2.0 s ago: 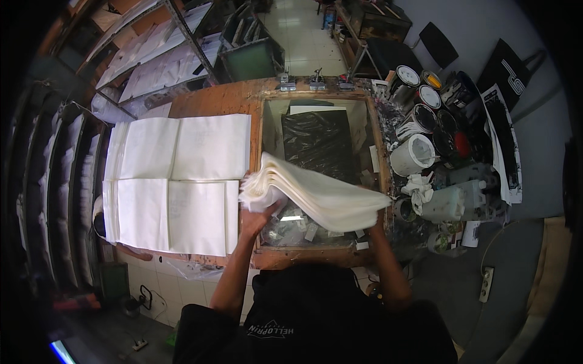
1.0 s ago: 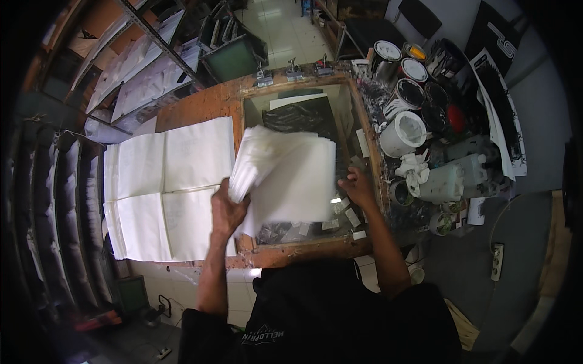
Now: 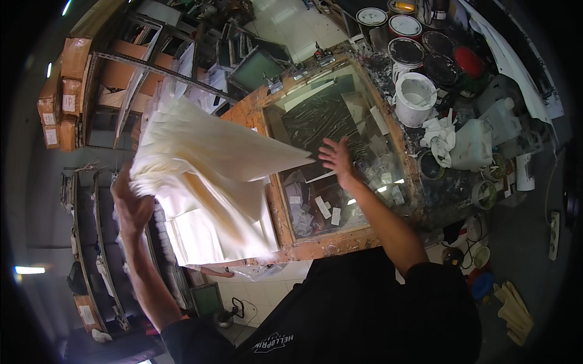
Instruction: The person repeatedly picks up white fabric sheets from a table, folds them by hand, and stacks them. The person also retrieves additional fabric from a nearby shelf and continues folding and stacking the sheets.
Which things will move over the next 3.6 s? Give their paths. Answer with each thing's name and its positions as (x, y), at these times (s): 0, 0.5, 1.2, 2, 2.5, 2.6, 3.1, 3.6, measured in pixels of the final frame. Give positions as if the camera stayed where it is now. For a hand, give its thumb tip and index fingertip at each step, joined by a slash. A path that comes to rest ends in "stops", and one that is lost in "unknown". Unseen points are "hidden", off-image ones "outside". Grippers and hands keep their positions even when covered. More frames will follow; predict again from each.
stack of white fabric sheets: (210, 168) (273, 184) (312, 161) (318, 162) (340, 177) (338, 177) (329, 185) (301, 218)
single white fabric sheet: hidden hidden hidden hidden hidden hidden (342, 135) (307, 157)
left hand: (149, 186)/(144, 160) (216, 206)/(217, 196) (289, 207)/(272, 196) (292, 197)/(279, 185) (305, 197)/(295, 191) (303, 197)/(294, 190) (298, 207)/(292, 201) (293, 203)/(295, 200)
right hand: (345, 136)/(321, 144) (321, 164)/(317, 157) (371, 152)/(375, 140) (366, 157)/(374, 138) (385, 141)/(391, 132) (385, 142)/(389, 137) (339, 79)/(341, 75) (334, 73)/(337, 74)

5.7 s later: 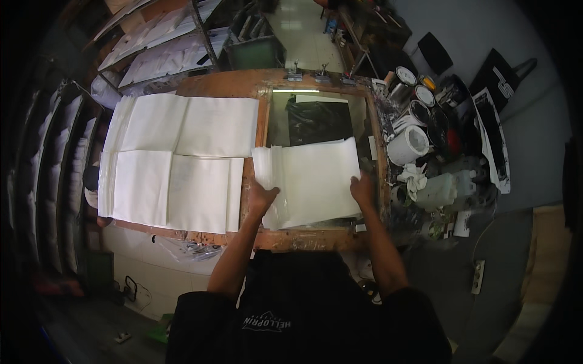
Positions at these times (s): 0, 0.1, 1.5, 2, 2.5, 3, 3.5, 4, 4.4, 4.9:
stack of white fabric sheets: (310, 184) (307, 183) (322, 160) (316, 163) (309, 173) (291, 147) (292, 159) (303, 161) (308, 163) (304, 165)
left hand: (276, 190)/(257, 174) (275, 189)/(253, 173) (289, 189)/(251, 159) (276, 184)/(266, 171) (280, 177)/(271, 172) (289, 180)/(268, 163) (307, 181)/(275, 153) (307, 183)/(273, 151) (308, 185)/(273, 155) (304, 186)/(279, 157)
right hand: (349, 177)/(359, 171) (350, 174)/(359, 170) (371, 170)/(378, 162) (358, 175)/(367, 165) (342, 167)/(346, 159) (304, 176)/(316, 159) (281, 183)/(285, 126) (301, 176)/(296, 115) (306, 170)/(292, 115) (295, 160)/(298, 102)

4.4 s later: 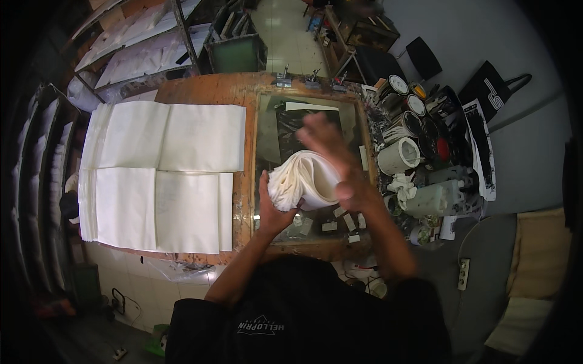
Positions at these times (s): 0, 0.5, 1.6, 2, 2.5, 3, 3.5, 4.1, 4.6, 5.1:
stack of white fabric sheets: (303, 180) (298, 182) (304, 168) (330, 163) (375, 95) (386, 108) (375, 106) (327, 148) (348, 147) (316, 177)
left hand: (303, 203)/(266, 172) (298, 203)/(272, 174) (288, 197)/(278, 179) (301, 215)/(256, 190) (360, 212)/(335, 174) (346, 220)/(325, 183) (336, 231)/(307, 184) (262, 198)/(283, 166) (270, 174)/(311, 178) (258, 183)/(294, 180)
right hand: (315, 204)/(295, 138) (304, 194)/(304, 125) (315, 189)/(324, 178) (383, 136)/(379, 126) (433, 76)/(429, 60) (434, 97)/(438, 78) (425, 94)/(426, 76) (419, 122)/(422, 97) (422, 141)/(421, 121) (360, 171)/(359, 160)

